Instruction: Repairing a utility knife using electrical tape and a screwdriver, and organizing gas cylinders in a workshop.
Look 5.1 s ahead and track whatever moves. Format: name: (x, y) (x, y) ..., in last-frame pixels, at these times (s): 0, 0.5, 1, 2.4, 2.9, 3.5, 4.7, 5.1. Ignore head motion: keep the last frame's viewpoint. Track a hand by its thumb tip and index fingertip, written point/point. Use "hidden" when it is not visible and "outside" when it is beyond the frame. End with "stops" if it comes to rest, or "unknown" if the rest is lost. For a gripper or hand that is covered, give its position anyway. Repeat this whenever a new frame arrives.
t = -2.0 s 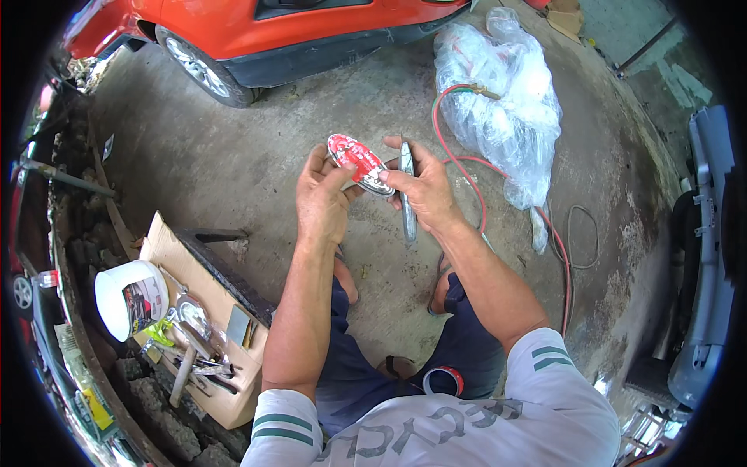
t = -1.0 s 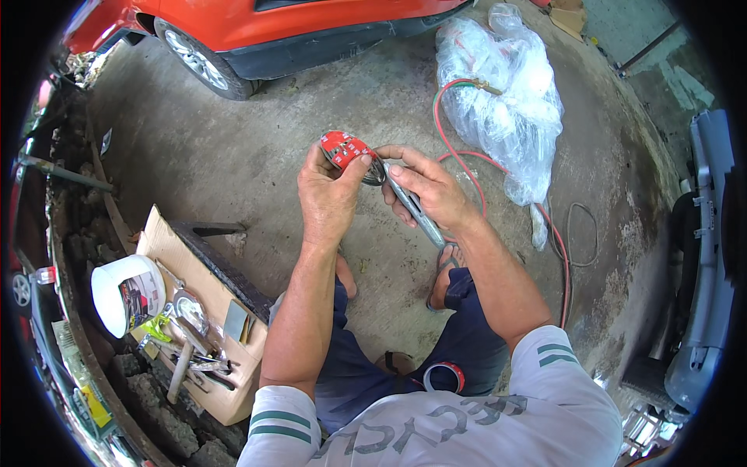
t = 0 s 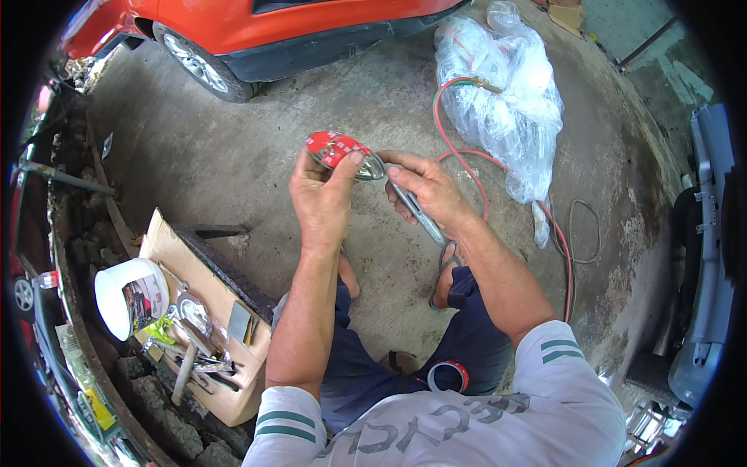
oval chrome emblem with red tape backing: (345, 155) (338, 156) (357, 251) (362, 380) (390, 369) (362, 344) (349, 345) (352, 347)
gray metal utility knife: (416, 205) (412, 201) (411, 193) (227, 336) stops
roll of red adhesive tape: (447, 376) (447, 376) (447, 376) (435, 382) (429, 351) (404, 348) (399, 360) (397, 362)
left hand: (355, 153)/(344, 145) (343, 149)/(328, 139) (343, 244)/(334, 207) (367, 377)/(369, 360) (411, 373)/(395, 344) (384, 346)/(376, 337) (369, 343)/(356, 332) (377, 346)/(361, 334)
right hand: (388, 170)/(372, 159) (393, 165)/(373, 150) (398, 152)/(387, 160) (444, 361)/(437, 349) (431, 330)/(426, 322) (412, 350)/(407, 343) (411, 359)/(407, 348) (410, 357)/(406, 346)

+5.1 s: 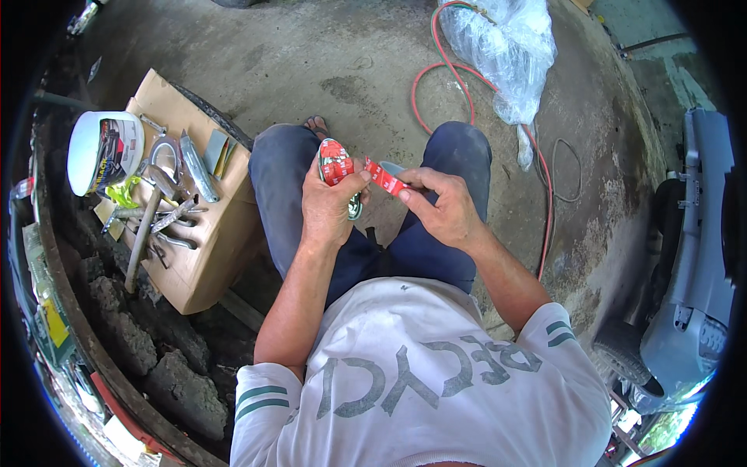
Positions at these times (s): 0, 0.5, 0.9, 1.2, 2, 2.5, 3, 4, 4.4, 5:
oval chrome emblem with red tape backing: (338, 173) (340, 179) (345, 171) (344, 172) (349, 171) (347, 172) (344, 171) (360, 171) stops
roll of red adhesive tape: (391, 179) (412, 178) (403, 203) (403, 199) (406, 195) (406, 195) (405, 200) (416, 202) stops
left hand: (367, 171)/(349, 159) (333, 157)/(344, 152) (342, 181)/(338, 137) (353, 207)/(337, 136) (359, 207)/(338, 136) (348, 213)/(331, 138) (344, 182)/(333, 139) (355, 199)/(345, 140) (355, 207)/(339, 136) (361, 207)/(337, 136)
right hand: (403, 192)/(397, 181) (422, 179)/(420, 174) (408, 202)/(407, 199) (400, 199)/(400, 194) (400, 197)/(401, 192) (398, 197)/(399, 190) (396, 200)/(397, 195) (404, 203)/(406, 198) stops

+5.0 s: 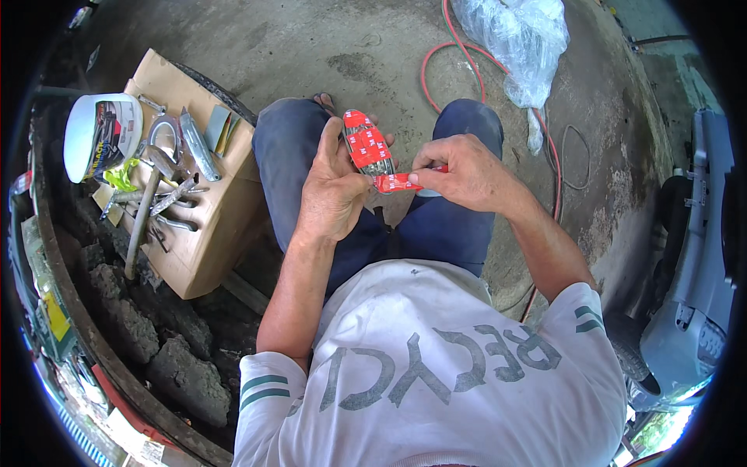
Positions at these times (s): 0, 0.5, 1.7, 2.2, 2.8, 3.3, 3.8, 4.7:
oval chrome emblem with red tape backing: (368, 146) (367, 147) (400, 152) (403, 158) (411, 162) (411, 173) (406, 180) hidden
gray metal utility knife: (200, 146) (200, 146) (200, 146) (200, 146) (200, 146) (200, 146) (200, 146) (212, 169)
roll of red adhesive tape: (427, 180) (426, 179) (459, 146) (466, 143) (466, 143) (466, 143) (457, 157) (467, 153)
left hand: (372, 185)/(347, 111) (372, 187)/(344, 117) (401, 156)/(377, 129) (419, 180)/(407, 150) (423, 180)/(412, 152) (417, 177)/(406, 155) (408, 174)/(383, 151) (430, 176)/(439, 157)
right hand: (416, 178)/(420, 173) (415, 177)/(419, 172) (448, 171)/(448, 154) (436, 172)/(426, 156) (438, 182)/(422, 157) (441, 188)/(428, 160) (448, 150)/(436, 130) (192, 144)/(193, 123)

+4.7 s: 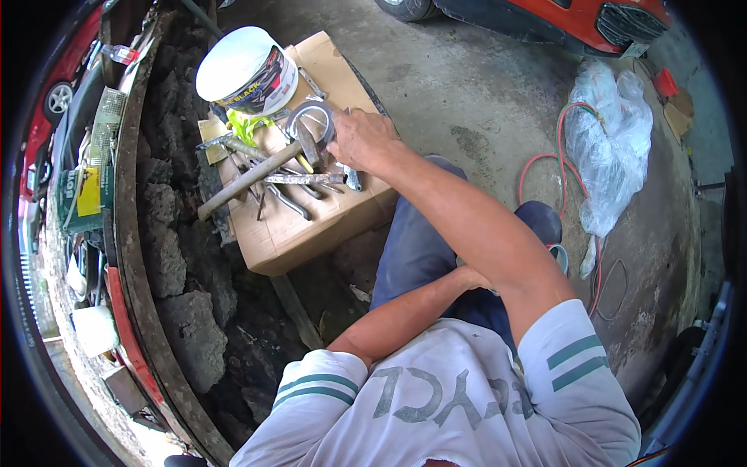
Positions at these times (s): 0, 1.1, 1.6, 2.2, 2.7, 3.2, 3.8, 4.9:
gray metal utility knife: (351, 174) (549, 284) (530, 307) stops
left hand: (510, 268)/(520, 256) (512, 282)/(504, 291) (508, 295)/(499, 294) (501, 294)/(491, 283) stops
right hand: (344, 142)/(350, 125) (547, 289)/(539, 270) (528, 317)/(529, 294) (524, 316)/(526, 293) stops

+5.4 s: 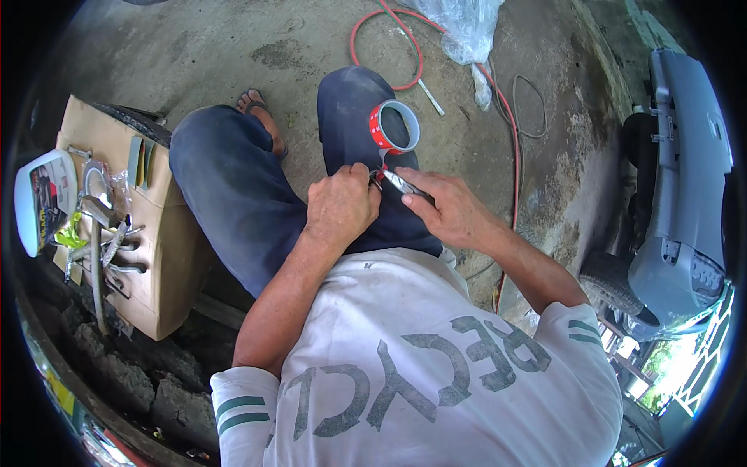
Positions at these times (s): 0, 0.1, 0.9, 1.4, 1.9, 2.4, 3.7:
oval chrome emblem with red tape backing: (375, 177) (374, 177) (353, 176) (152, 258) (146, 288) (135, 303) (135, 303)
gray metal utility knife: (407, 187) (409, 187) (430, 185) (374, 142) (278, 133) (243, 120) (241, 105)
left hand: (370, 186)/(355, 182) (369, 186)/(354, 182) (364, 190)/(354, 182) (164, 260)/(147, 222) (149, 293)/(141, 284) (108, 301)/(105, 301) (60, 217)/(54, 228)
right hand: (407, 197)/(399, 169) (408, 199)/(399, 170) (437, 153)/(405, 158) (379, 104)/(347, 116) (272, 86)/(242, 99) (232, 82)/(208, 91) (249, 62)/(209, 84)

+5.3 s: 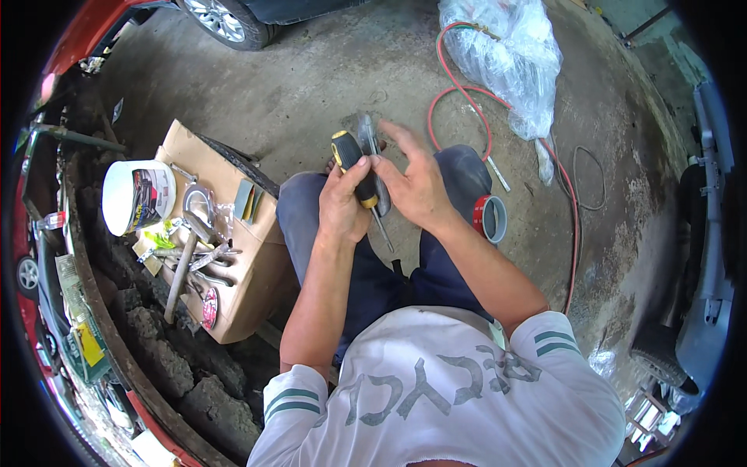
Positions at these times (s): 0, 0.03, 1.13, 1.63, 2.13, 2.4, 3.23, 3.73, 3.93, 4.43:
gray metal utility knife: (372, 158) (369, 159) (356, 124) (341, 118) (377, 110) (381, 114) (364, 86) (375, 68) (373, 77) (377, 74)
roll of red adhesive tape: (489, 218) (489, 218) (489, 218) (489, 218) (511, 214) (436, 131) (233, 208) stops
black and yellow screwdriver: (361, 181) (359, 180) (564, 276) (646, 202) (521, 186) (459, 82) (435, 8) (470, 65) (457, 69) (465, 58)
left hand: (361, 160)/(365, 148) (360, 157)/(364, 147) (304, 110)/(330, 110) (323, 102)/(342, 95) (358, 97)/(365, 92) (364, 97)/(367, 93) (339, 68)/(364, 62) (354, 49)/(375, 49) (350, 56)/(372, 56) (346, 48)/(378, 57)
right hand: (378, 150)/(386, 118) (378, 155)/(386, 124) (552, 165)/(529, 127) (546, 166)/(552, 126) (519, 202)/(518, 198) (419, 112)/(420, 94) outside (496, 49)/(500, 51) (484, 54)/(486, 54) (483, 66)/(497, 46)

